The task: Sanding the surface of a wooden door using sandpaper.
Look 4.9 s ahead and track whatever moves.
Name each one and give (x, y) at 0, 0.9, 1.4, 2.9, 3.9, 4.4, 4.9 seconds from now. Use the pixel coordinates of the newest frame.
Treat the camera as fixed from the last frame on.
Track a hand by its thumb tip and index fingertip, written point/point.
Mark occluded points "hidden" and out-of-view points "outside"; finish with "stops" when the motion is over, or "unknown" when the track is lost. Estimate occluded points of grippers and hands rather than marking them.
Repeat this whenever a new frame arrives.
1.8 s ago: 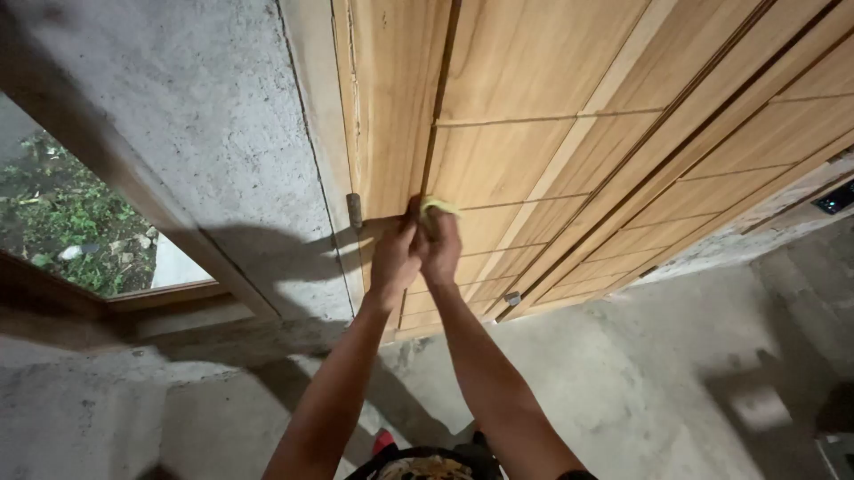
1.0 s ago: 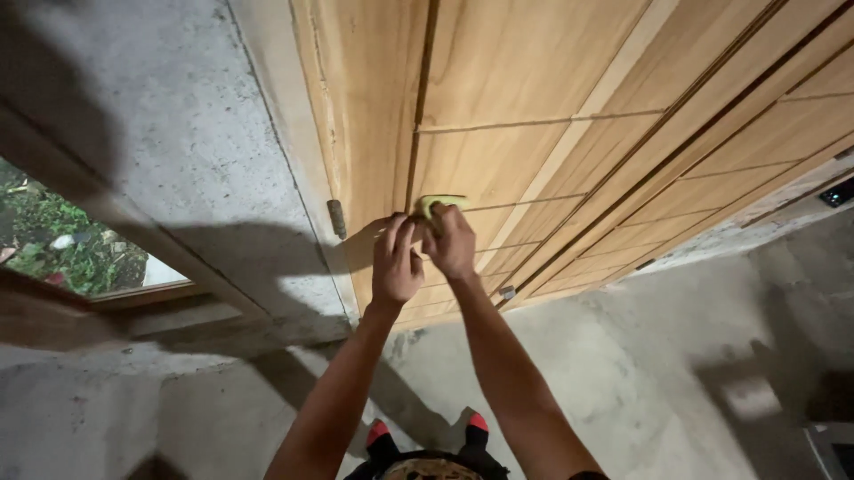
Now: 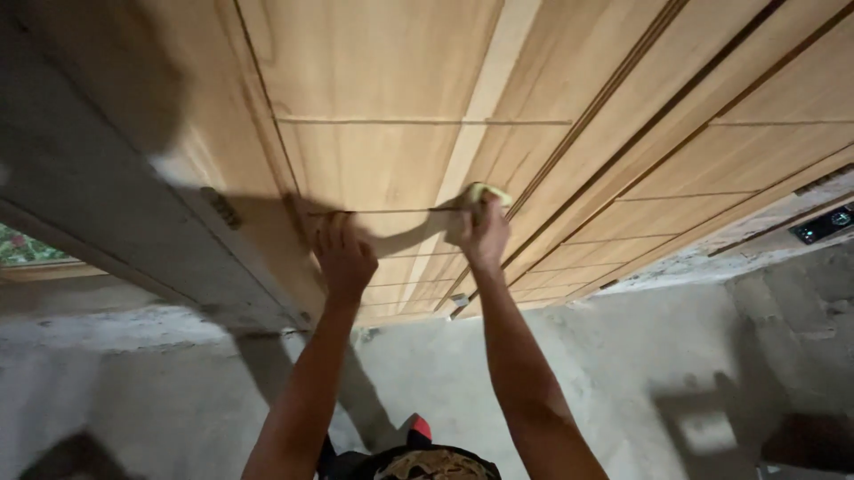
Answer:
folded yellow-green sandpaper: (486, 197) (524, 201) (388, 195) (522, 167) (478, 190) (411, 191) (423, 180)
left hand: (359, 242)/(350, 213) (353, 235)/(346, 211) (350, 243)/(342, 210) (342, 240)/(330, 212) (364, 246)/(356, 213) (391, 252)/(390, 223) (331, 226)/(319, 199)
right hand: (464, 211)/(479, 193) (509, 205)/(522, 197) (383, 209)/(384, 197) (502, 178)/(519, 165) (457, 197)/(476, 184) (402, 204)/(406, 191) (410, 187)/(425, 174)

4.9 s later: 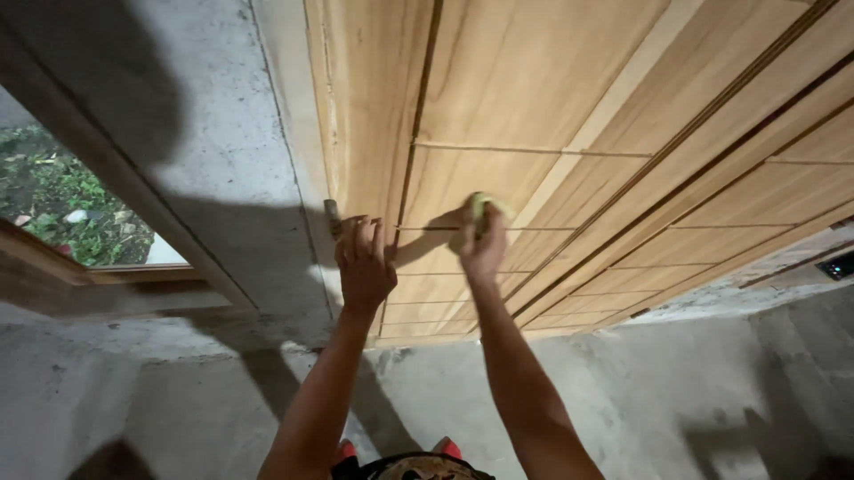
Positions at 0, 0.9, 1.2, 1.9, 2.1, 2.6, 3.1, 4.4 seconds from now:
folded yellow-green sandpaper: (482, 208) (393, 224) (393, 211) (364, 216) (366, 200) (355, 202) (316, 152) (364, 220)
left hand: (387, 248)/(379, 220) (359, 244)/(353, 210) (348, 247)/(348, 211) (332, 251)/(333, 225) (332, 251)/(334, 226) (325, 251)/(319, 224) (323, 226)/(310, 201) (369, 248)/(384, 225)
right hand: (468, 214)/(484, 203) (390, 221)/(399, 211) (386, 208)/(401, 197) (353, 235)/(352, 218) (354, 219)/(359, 200) (340, 223)/(342, 200) (330, 159)/(332, 144) (418, 243)/(429, 204)

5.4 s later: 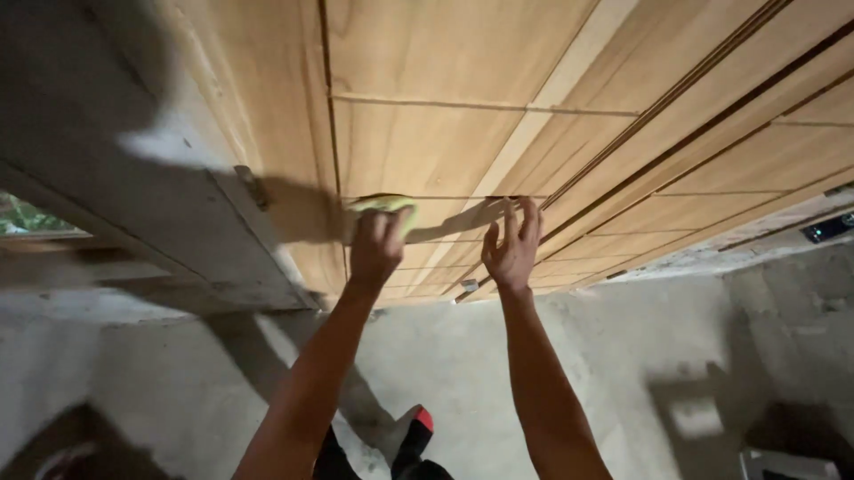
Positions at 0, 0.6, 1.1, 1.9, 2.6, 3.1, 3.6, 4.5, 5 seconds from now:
folded yellow-green sandpaper: (383, 208) (432, 185) (317, 176) (295, 174) (306, 196) (303, 151) (314, 198) (288, 166) (278, 195)
left hand: (390, 223)/(398, 203) (436, 217)/(451, 192) (322, 214)/(333, 193) (307, 197)/(285, 155) (318, 215)/(298, 182) (322, 168)/(283, 136) (327, 209)/(304, 193) (304, 179)/(276, 166) (299, 206)/(279, 191)
right hand: (495, 224)/(508, 196) (477, 217)/(488, 184) (374, 209)/(374, 171) (368, 167)/(387, 135) (363, 167)/(382, 135) (362, 169)/(381, 143) (362, 168)/(376, 140) stops

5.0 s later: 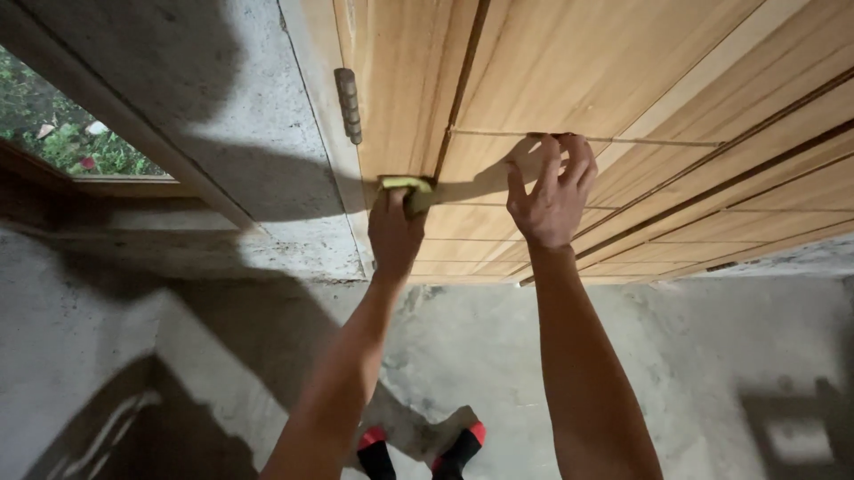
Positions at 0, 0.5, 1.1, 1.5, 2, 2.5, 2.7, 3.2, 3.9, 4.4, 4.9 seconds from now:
folded yellow-green sandpaper: (408, 189) (396, 194) (392, 176) (423, 182) (416, 193) (420, 156) (417, 171) (418, 208) (479, 163) (570, 204) (523, 192)
left hand: (427, 202)/(410, 186) (413, 203)/(389, 191) (404, 188)/(386, 173) (437, 190)/(424, 179) (424, 195)/(418, 187) (437, 158)/(422, 144) (429, 174)/(421, 167) (424, 209)/(414, 203) (488, 180)/(478, 167) (484, 203)/(505, 165) (471, 203)/(483, 171)
right hand: (514, 165)/(546, 134) (513, 166)/(547, 137) (514, 167)/(548, 138) (510, 167)/(545, 137) (507, 165)/(538, 137) (507, 167)/(538, 137) (505, 165)/(536, 134) (501, 164)/(534, 134) (518, 180)/(532, 151) (561, 209)/(593, 181) (508, 199)/(500, 176)

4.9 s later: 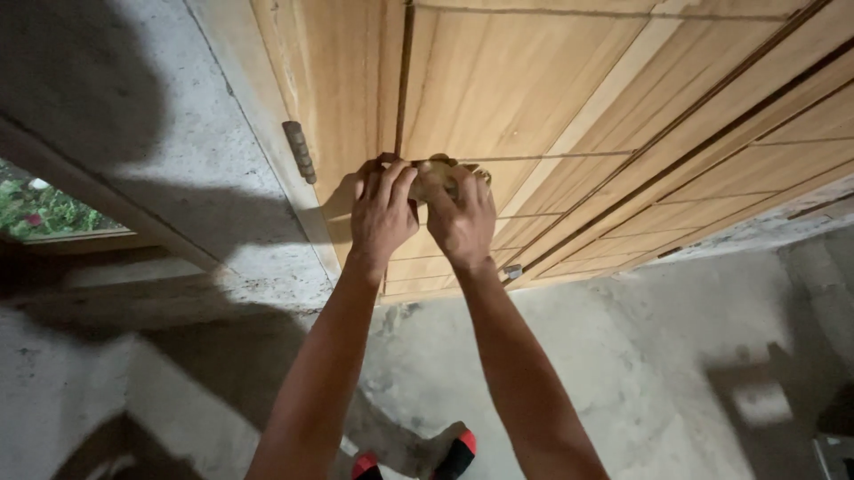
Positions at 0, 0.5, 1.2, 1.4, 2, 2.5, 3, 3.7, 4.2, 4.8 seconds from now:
folded yellow-green sandpaper: (447, 180) (507, 177) (555, 171) (602, 171) (606, 179) (540, 183) (571, 187) (604, 187) (520, 195) (386, 223)
left hand: (406, 198)/(411, 165) (404, 200)/(410, 173) (382, 195)/(386, 184) (386, 192)/(388, 183) (391, 185)/(393, 182) (396, 195)/(398, 190) (388, 199)/(388, 193) (386, 197)/(386, 193) (378, 207)/(374, 204) (348, 225)/(347, 218)
right hand: (436, 188)/(423, 167) (501, 188)/(504, 166) (555, 180)/(554, 158) (595, 179)/(627, 156) (604, 183)/(622, 164) (523, 185)/(547, 170) (563, 194)/(578, 176) (600, 188)/(618, 182) (506, 203)/(530, 184) (385, 236)/(395, 213)

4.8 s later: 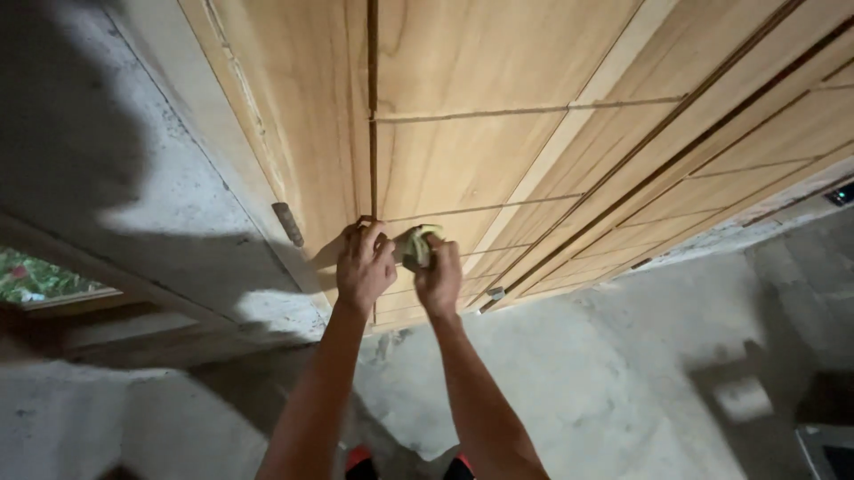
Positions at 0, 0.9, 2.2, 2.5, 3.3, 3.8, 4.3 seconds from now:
folded yellow-green sandpaper: (419, 245) (438, 238) (380, 248) (480, 222) (516, 200) (460, 220) (544, 210)
left hand: (384, 250)/(384, 244) (370, 258)/(367, 252) (360, 260)/(367, 253) (359, 259)/(362, 252) (395, 244)/(394, 236) stops
right hand: (417, 258)/(427, 235) (437, 253)/(450, 230) (377, 255)/(388, 244) (476, 227)/(488, 219) (520, 202)/(528, 190) (466, 227)/(472, 210) (548, 211)/(555, 201)

